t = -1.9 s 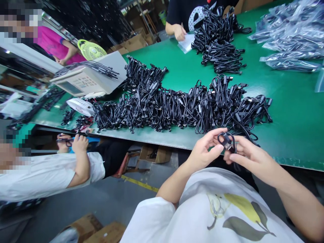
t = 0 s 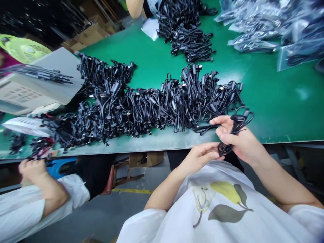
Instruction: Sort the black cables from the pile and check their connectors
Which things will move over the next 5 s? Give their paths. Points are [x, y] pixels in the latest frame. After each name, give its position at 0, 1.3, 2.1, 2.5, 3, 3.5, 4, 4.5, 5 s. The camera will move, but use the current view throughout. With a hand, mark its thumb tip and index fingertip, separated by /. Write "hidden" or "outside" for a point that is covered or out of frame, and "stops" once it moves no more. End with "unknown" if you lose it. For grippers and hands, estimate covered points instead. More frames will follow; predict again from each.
bunch of black cables: [234, 131] [236, 137] [214, 140] [212, 141] [213, 142] [212, 141] [212, 136] [206, 142] [225, 127]
left hand: [221, 154]/[225, 147] [212, 134]/[213, 127] [200, 152]/[198, 129] [199, 137]/[195, 133] [198, 134]/[191, 128] [198, 134]/[193, 128] [194, 132]/[201, 121] [197, 129]/[205, 127] [218, 150]/[210, 135]
right hand: [217, 136]/[216, 126] [219, 147]/[225, 136] [216, 147]/[215, 151] [211, 148]/[207, 152] [211, 146]/[207, 150] [214, 144]/[206, 150] [205, 141]/[208, 146] [203, 146]/[204, 145] [217, 114]/[217, 119]

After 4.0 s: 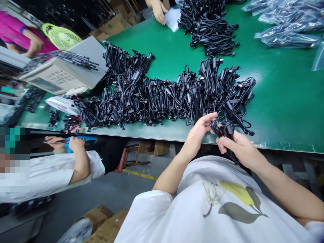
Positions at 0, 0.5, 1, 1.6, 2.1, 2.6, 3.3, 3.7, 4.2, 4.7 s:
bunch of black cables: [226, 134] [217, 139] [241, 126] [250, 126] [253, 124] [251, 124] [265, 129] [322, 117] [293, 126] [262, 132]
left hand: [209, 126]/[216, 117] [211, 124]/[219, 123] [230, 148]/[223, 133] [226, 146]/[223, 137] [233, 155]/[225, 139] [226, 141]/[222, 140] [230, 141]/[227, 140] [234, 138]/[234, 126] [240, 132]/[237, 134] [234, 140]/[234, 139]
right hand: [217, 138]/[219, 143] [214, 142]/[214, 142] [235, 111]/[233, 117] [242, 122]/[239, 123] [238, 116]/[241, 118] [240, 112]/[242, 118] [242, 125]/[246, 124] [308, 108]/[302, 112] [270, 124]/[268, 122] [241, 133]/[238, 131]

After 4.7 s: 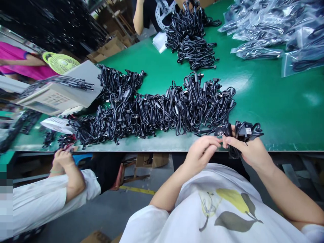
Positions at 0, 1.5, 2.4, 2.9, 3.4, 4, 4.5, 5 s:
bunch of black cables: [241, 136] [224, 144] [222, 143] [241, 129] [240, 128] [234, 131] [217, 140] [217, 148]
left hand: [217, 147]/[218, 145] [213, 144]/[206, 137] [213, 141]/[214, 139] [225, 161]/[220, 152] [222, 154]/[221, 153] [225, 154]/[221, 150] [213, 139]/[211, 132] [204, 139]/[217, 135]
right hand: [223, 138]/[222, 137] [213, 152]/[217, 152] [211, 151]/[217, 154] [226, 127]/[228, 124] [226, 128]/[226, 126] [223, 129]/[220, 129] [209, 154]/[211, 152] [205, 156]/[211, 154]

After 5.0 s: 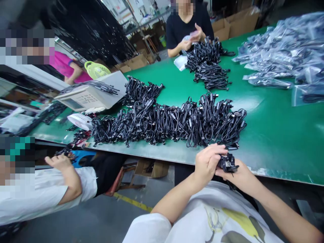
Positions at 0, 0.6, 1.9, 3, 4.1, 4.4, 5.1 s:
bunch of black cables: hidden hidden hidden [214, 153] [233, 143] [236, 144] [264, 160]
left hand: [217, 152]/[229, 151] [209, 161]/[215, 153] [220, 154]/[224, 149] [219, 152]/[210, 142] [231, 172]/[230, 168] [230, 168]/[233, 167] [225, 154]/[224, 150]

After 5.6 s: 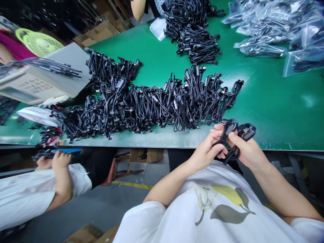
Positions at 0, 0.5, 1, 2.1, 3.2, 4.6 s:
bunch of black cables: [238, 138] [232, 138] [220, 140] [233, 132] [243, 127] [236, 131]
left hand: [226, 145]/[226, 137] [215, 143]/[208, 137] [214, 139]/[207, 141] [222, 158]/[219, 150] [214, 146]/[218, 142] [202, 171]/[204, 149]
right hand: [227, 132]/[215, 128] [218, 137]/[217, 138] [207, 147]/[211, 148] [223, 124]/[221, 125] [237, 123]/[234, 118] [222, 100]/[218, 106]

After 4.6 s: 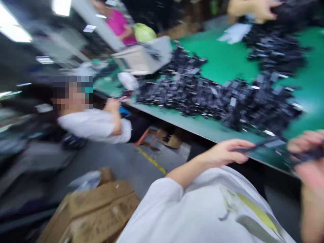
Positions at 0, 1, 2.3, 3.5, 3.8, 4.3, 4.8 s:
bunch of black cables: [306, 155] [295, 159] [286, 147] [279, 139] [280, 139] [279, 150] [269, 152]
coiled black cable: [256, 146] [231, 150] [232, 131] [261, 142] [261, 142] [251, 146] [252, 148]
left hand: [257, 169]/[256, 154] [227, 155]/[226, 156] [233, 138]/[233, 139] [242, 152]/[256, 162] [242, 151]/[257, 163] [250, 154]/[253, 160] [253, 160]/[250, 161]
right hand: [299, 117]/[291, 121] [298, 132]/[296, 139] [268, 140]/[270, 140] [263, 131]/[274, 138] [264, 131]/[273, 139] [264, 140]/[259, 141] [253, 151]/[251, 148]

